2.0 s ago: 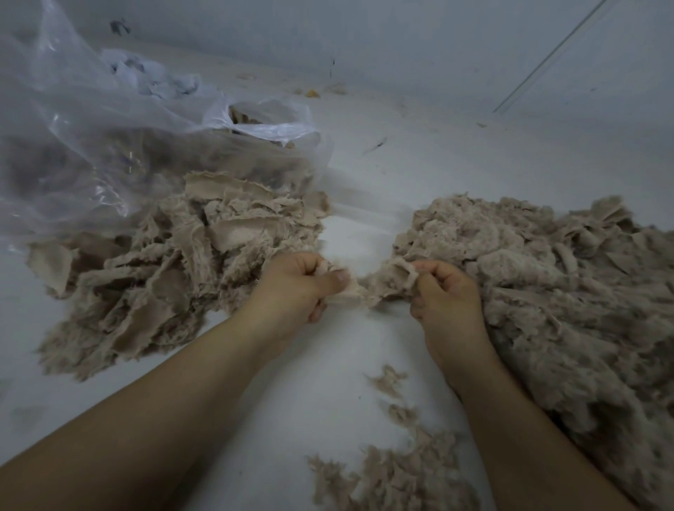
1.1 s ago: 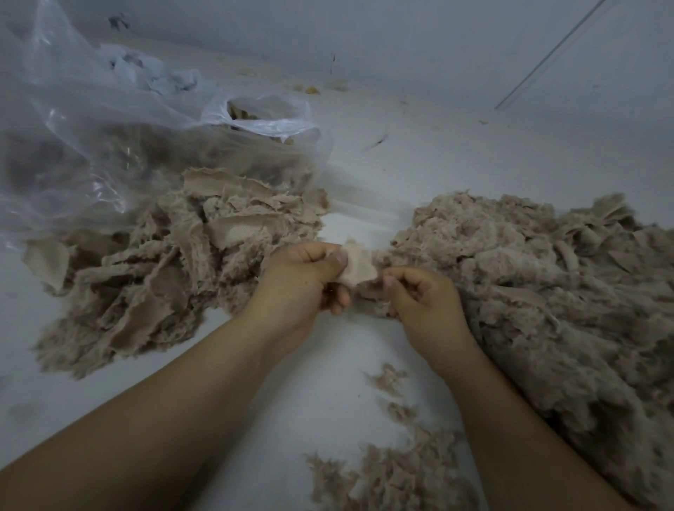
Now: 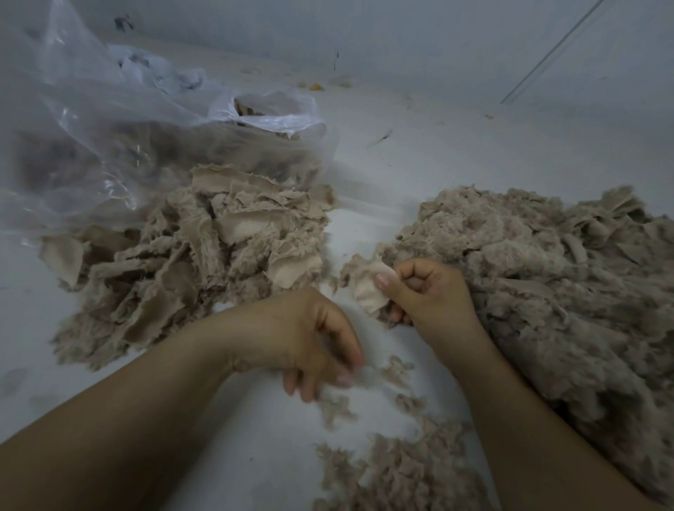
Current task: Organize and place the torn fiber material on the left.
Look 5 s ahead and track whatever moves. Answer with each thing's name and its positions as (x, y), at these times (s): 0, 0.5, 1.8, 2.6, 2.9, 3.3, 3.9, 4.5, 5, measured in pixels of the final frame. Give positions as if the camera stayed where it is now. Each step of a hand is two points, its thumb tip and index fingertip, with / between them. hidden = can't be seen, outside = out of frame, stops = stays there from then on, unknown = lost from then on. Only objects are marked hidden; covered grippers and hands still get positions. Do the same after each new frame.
beige torn fiber piece: (369, 283) (359, 280) (282, 272) (282, 272) (282, 272) (282, 272) (282, 272) (282, 272) hidden
beige torn fiber piece: hidden hidden (379, 270) (381, 293) (378, 305) (385, 289) (385, 287) (382, 281) (349, 273)
left hand: (354, 382)/(354, 370) (342, 263)/(337, 273) (355, 259)/(355, 259) (368, 270)/(367, 249) (390, 275)/(381, 273) (380, 253)/(368, 271) (390, 261)/(374, 283) (367, 266)/(355, 282) (298, 270)/(303, 260)
right hand: (378, 275)/(386, 289) (383, 278)/(394, 268) (406, 261)/(400, 257) (396, 266)/(387, 288) (375, 282)/(376, 288) (396, 268)/(385, 284) (392, 263)/(386, 287) (395, 262)/(390, 281) (412, 258)/(396, 256)

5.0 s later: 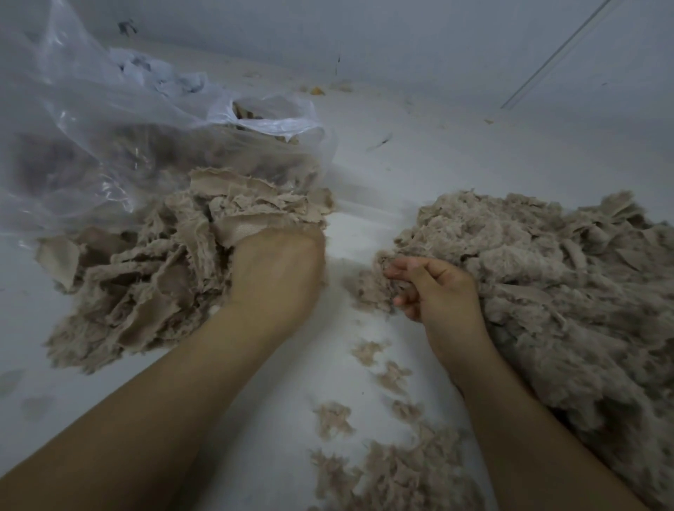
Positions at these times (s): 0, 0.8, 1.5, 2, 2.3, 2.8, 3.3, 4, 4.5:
beige torn fiber piece: (346, 277) (299, 266) (299, 266) (299, 266) (299, 266) (299, 266) hidden hidden hidden
beige torn fiber piece: (375, 287) (378, 297) (386, 273) (391, 280) (392, 278) (388, 281) (364, 267) (276, 264) (276, 264)
left hand: (295, 274)/(301, 264) (355, 295)/(368, 302) (394, 283)/(373, 278) (379, 287)/(371, 296) (378, 283)/(363, 300) (371, 391)/(378, 370) (350, 255)/(343, 269) (381, 275)/(358, 260) (362, 271)/(366, 276)
right hand: (411, 263)/(394, 261) (391, 282)/(383, 279) (390, 271)/(394, 291) (396, 268)/(394, 289) (399, 264)/(393, 282) (395, 265)/(403, 290) (402, 258)/(393, 283) (413, 262)/(398, 271) (403, 271)/(383, 278)

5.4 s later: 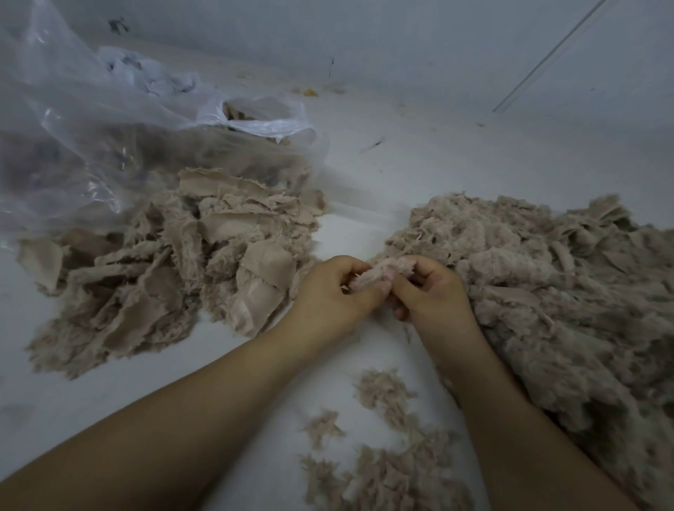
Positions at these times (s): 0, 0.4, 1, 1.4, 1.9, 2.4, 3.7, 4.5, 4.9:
beige torn fiber piece: (381, 274) (374, 273) (369, 278) (370, 283) (366, 294) (366, 295) (375, 291) (319, 275) (292, 267)
left hand: (385, 279)/(377, 281) (378, 290)/(365, 264) (349, 268)/(355, 287) (351, 276)/(356, 291) (347, 263)/(353, 289) (378, 286)/(369, 294) (374, 290)/(348, 295) (347, 259)/(347, 252) (390, 259)/(387, 276)
right hand: (386, 270)/(383, 275) (385, 264)/(382, 282) (380, 275)/(379, 286) (378, 277)/(379, 287) (376, 282)/(382, 295) (377, 274)/(377, 287) (378, 272)/(385, 294) (397, 261)/(391, 284) (402, 257)/(393, 253)

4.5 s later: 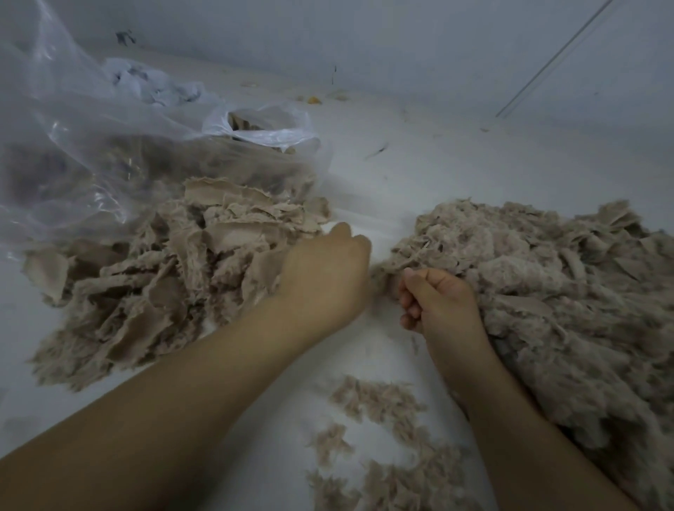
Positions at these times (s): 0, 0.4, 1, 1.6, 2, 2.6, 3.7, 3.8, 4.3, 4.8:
beige torn fiber piece: (307, 293) (270, 286) stops
beige torn fiber piece: hidden (405, 261) (380, 278) (391, 272) (408, 272) (391, 276) (388, 269) (388, 275) (321, 260) (299, 274)
left hand: (353, 267)/(353, 260) (397, 267)/(394, 284) (354, 264)/(350, 285) (397, 293)/(412, 281) (386, 295)/(398, 283) (363, 272)/(371, 238) (378, 259)/(380, 268) (381, 265)/(387, 274) (323, 250)/(308, 252) (382, 281)/(381, 272)
right hand: (404, 269)/(399, 293) (409, 265)/(399, 261) (416, 264)/(418, 241) (411, 260)/(386, 284) (431, 257)/(400, 272) (412, 262)/(385, 273) (410, 272)/(412, 274) (407, 266)/(412, 268) (402, 275)/(402, 267) (405, 271)/(395, 259)

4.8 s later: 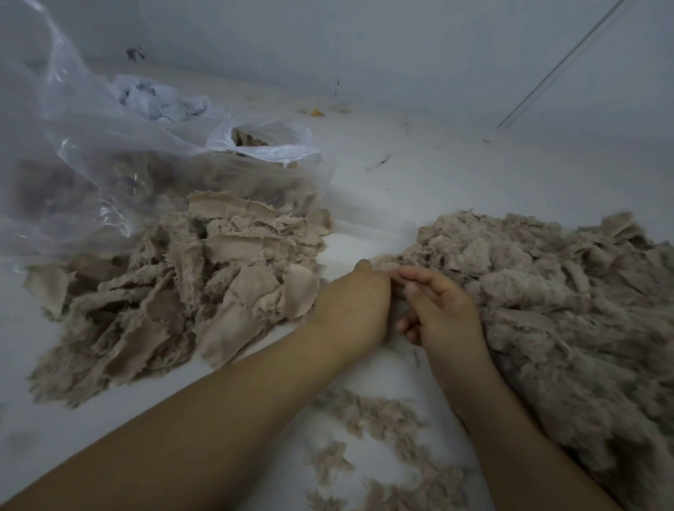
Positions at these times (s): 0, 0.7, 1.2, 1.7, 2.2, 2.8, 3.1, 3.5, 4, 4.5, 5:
beige torn fiber piece: (379, 293) (390, 299) (381, 314) (383, 318) (392, 313) (383, 306) (387, 309) (393, 314) (383, 319) (323, 271) (323, 271)
beige fluffy fiber clump: hidden hidden (382, 271) (382, 271) (382, 271) (382, 271) (382, 271) (382, 271) (382, 271) (380, 287) (378, 303)
left hand: (383, 294)/(382, 285) (374, 304)/(380, 307) (367, 295)/(364, 287) (364, 273)/(365, 285) (391, 304)/(376, 322) (379, 318)/(375, 330) (392, 421)/(396, 414) (391, 314)/(378, 307) (375, 325)/(373, 325) (393, 298)/(397, 277) (365, 289)/(366, 300)
right hand: (407, 284)/(396, 272) (395, 282)/(384, 288) (381, 293)/(379, 309) (378, 304)/(374, 312) (394, 294)/(384, 297) (395, 286)/(389, 294) (402, 285)/(397, 294) (398, 289)/(396, 301) (405, 286)/(396, 291) (407, 286)/(400, 272) (391, 290)/(389, 288)

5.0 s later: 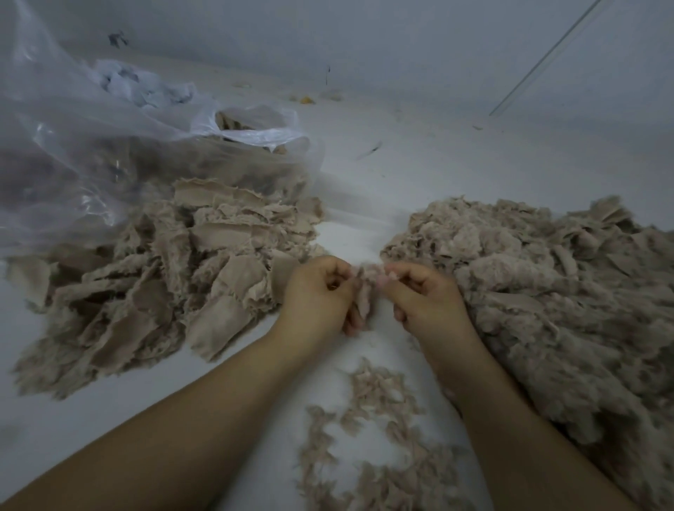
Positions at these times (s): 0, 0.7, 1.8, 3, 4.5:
beige fluffy fiber clump: (368, 289) (368, 291) (370, 303) (371, 295) (374, 297)
left hand: (355, 276)/(357, 287) (339, 263)/(346, 283) (371, 284)/(375, 275) (365, 347)/(367, 356) (358, 272)/(352, 274)
right hand: (382, 277)/(379, 275) (400, 268)/(401, 291) (376, 287)/(371, 285) (385, 276)/(383, 284) (395, 271)/(376, 282)

